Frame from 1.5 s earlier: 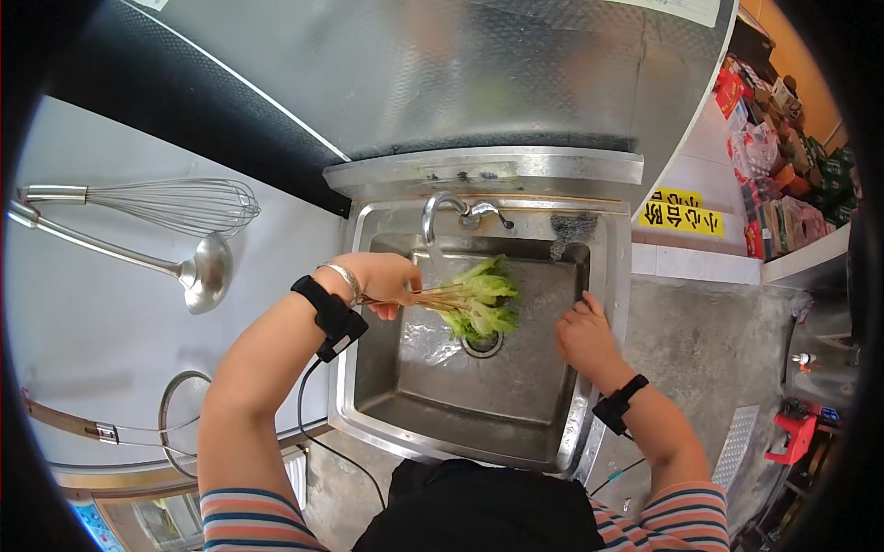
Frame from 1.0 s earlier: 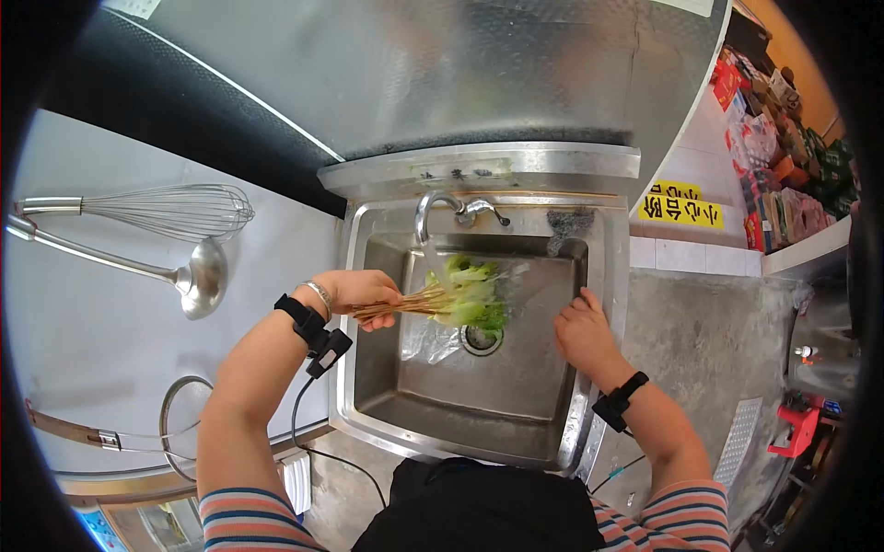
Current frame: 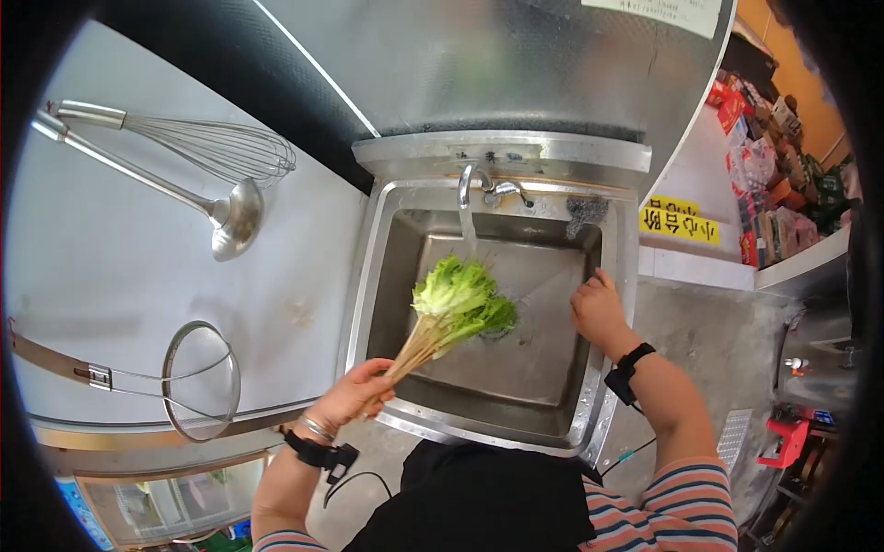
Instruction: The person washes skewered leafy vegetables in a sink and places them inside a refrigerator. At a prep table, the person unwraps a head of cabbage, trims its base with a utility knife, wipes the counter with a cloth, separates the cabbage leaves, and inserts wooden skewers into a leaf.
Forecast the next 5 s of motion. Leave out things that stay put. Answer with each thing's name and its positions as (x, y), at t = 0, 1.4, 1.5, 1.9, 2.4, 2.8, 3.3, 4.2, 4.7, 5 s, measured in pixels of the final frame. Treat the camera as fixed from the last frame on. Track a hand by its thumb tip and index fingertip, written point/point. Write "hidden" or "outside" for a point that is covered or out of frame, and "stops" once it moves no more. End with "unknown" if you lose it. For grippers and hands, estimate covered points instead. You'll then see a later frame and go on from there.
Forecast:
bunch of skewered lettuce: (447, 315) (492, 269) (488, 271) (479, 278) (484, 263) (485, 276) (441, 314) (390, 347) (377, 340) (391, 378)
left hand: (391, 376)/(396, 367) (441, 236)/(442, 237) (430, 237)/(431, 239) (418, 262)/(415, 262) (419, 240)/(423, 244) (430, 240)/(445, 248) (357, 331)/(371, 314) (364, 438)/(373, 421) (395, 444)/(405, 424) (422, 462)/(429, 437)
right hand: (579, 307)/(580, 304) (578, 304)/(578, 303) (579, 304)/(579, 303) (578, 303)/(578, 303) (577, 306)/(578, 302) (576, 305)/(578, 303) (576, 302)/(578, 302) (520, 186)/(513, 199) (386, 412)/(383, 399) (425, 445)/(420, 427)

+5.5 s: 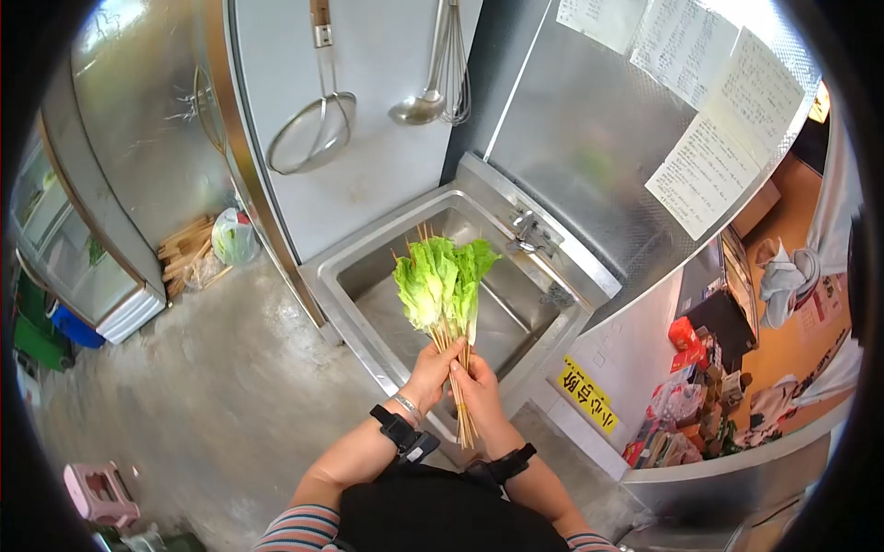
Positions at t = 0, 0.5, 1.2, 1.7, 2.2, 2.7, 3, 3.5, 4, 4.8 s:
bunch of skewered lettuce: (442, 304) (500, 299) (481, 279) (467, 283) (462, 280) (461, 281) (470, 286) (481, 281) stops
left hand: (461, 336)/(466, 338) (513, 323)/(515, 323) (504, 290)/(500, 292) (495, 286)/(490, 286) (498, 294)/(476, 292) (494, 295)/(471, 298) (502, 297)/(481, 299) (507, 300)/(485, 300) (502, 303)/(472, 298) (477, 287)/(473, 293)
right hand: (455, 358)/(451, 357) (527, 343)/(523, 345) (535, 269)/(531, 250) (486, 288)/(483, 295) (473, 287)/(474, 304) (476, 282)/(477, 289) (486, 288)/(485, 295) stops

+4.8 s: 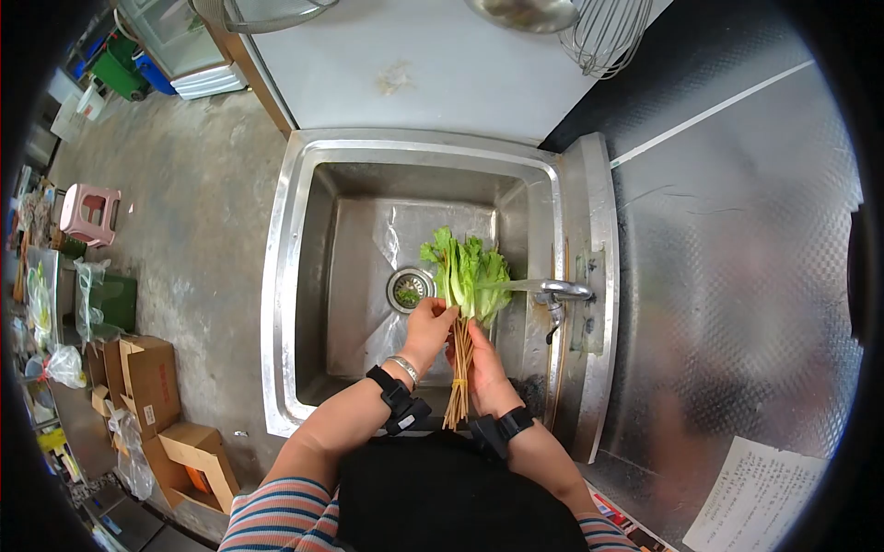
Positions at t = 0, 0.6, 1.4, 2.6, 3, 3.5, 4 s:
bunch of skewered lettuce: (467, 293) (471, 284) (464, 291) (457, 283) (462, 283) (458, 274) (465, 274)
left hand: (456, 303)/(449, 303) (468, 286)/(451, 281) (457, 298)/(438, 289) (454, 299)/(434, 295) (460, 310)/(445, 303) (469, 313)/(473, 313) (489, 324)/(492, 323)
right hand: (470, 317)/(455, 321) (476, 322)/(459, 323) (470, 324)/(453, 331) (465, 314)/(453, 319) (459, 326)/(456, 316) (457, 324)/(464, 302) (468, 328)/(478, 302)

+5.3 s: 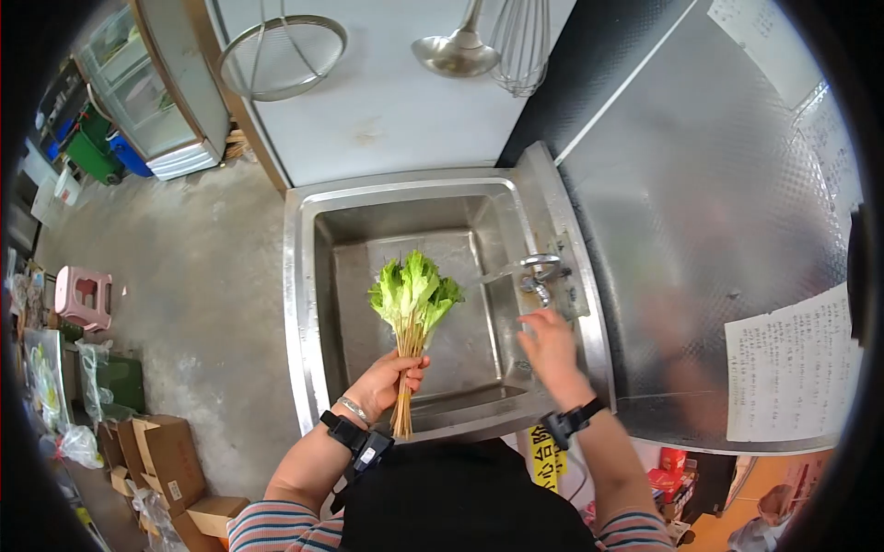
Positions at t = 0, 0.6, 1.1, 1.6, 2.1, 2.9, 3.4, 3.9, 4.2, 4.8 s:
bunch of skewered lettuce: (412, 310) (367, 300) (385, 348) (382, 293) (366, 276) (385, 304) (269, 306) (175, 305) (91, 282) (60, 272)
left hand: (418, 357)/(422, 349) (371, 377)/(369, 366) (389, 380)/(383, 393) (385, 359)/(382, 360) (380, 356)/(380, 359) (389, 375)/(387, 375) unknown
right hand: (523, 333)/(525, 317) (527, 348)/(525, 334) (509, 396)/(514, 399) stops

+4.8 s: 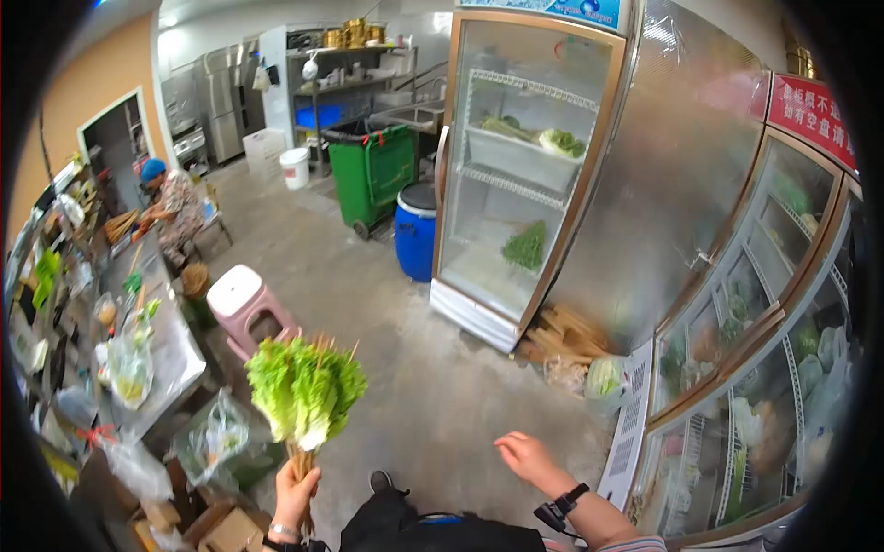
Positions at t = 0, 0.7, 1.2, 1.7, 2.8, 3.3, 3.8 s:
bunch of skewered lettuce: (304, 403) (307, 238) (322, 193) (379, 209) (489, 242) (491, 242) (486, 248)
bronze-framed glass refrigerator door: (514, 182) (514, 182) (539, 156) (568, 234) (533, 352) stops
left hand: (318, 466)/(314, 461) (304, 265)/(304, 256) (314, 202)/(313, 202) (348, 198)/(354, 195) (487, 221)/(492, 220) (498, 225)/(499, 224) (490, 225)/(499, 222)
right hand: (505, 442)/(501, 438) (436, 179)/(440, 174) (437, 148)/(446, 157) (433, 210)/(431, 218) (445, 369)/(451, 373) (438, 359)/(442, 367) (448, 357)/(455, 366)

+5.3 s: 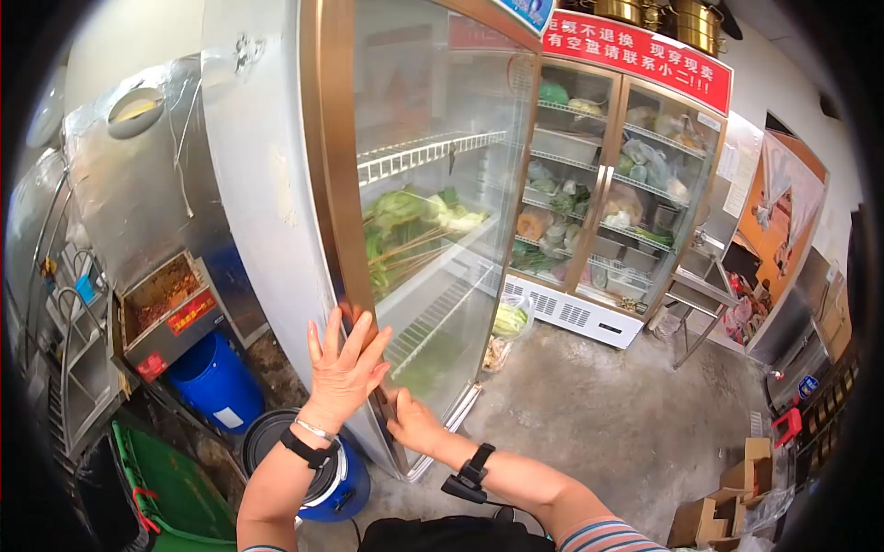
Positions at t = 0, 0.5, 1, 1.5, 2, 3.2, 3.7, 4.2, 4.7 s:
bronze-framed glass refrigerator door: (425, 241) (417, 215) (423, 207) (423, 207) (423, 207) hidden hidden hidden hidden
left hand: (375, 363)/(388, 336) (371, 360)/(385, 341) (398, 415)/(376, 396) (388, 434)/(380, 420) (465, 457)/(470, 451) outside outside outside unknown
right hand: (392, 420)/(391, 389) (530, 463)/(529, 454) (579, 480)/(579, 482) (531, 464)/(528, 456) outside outside unknown

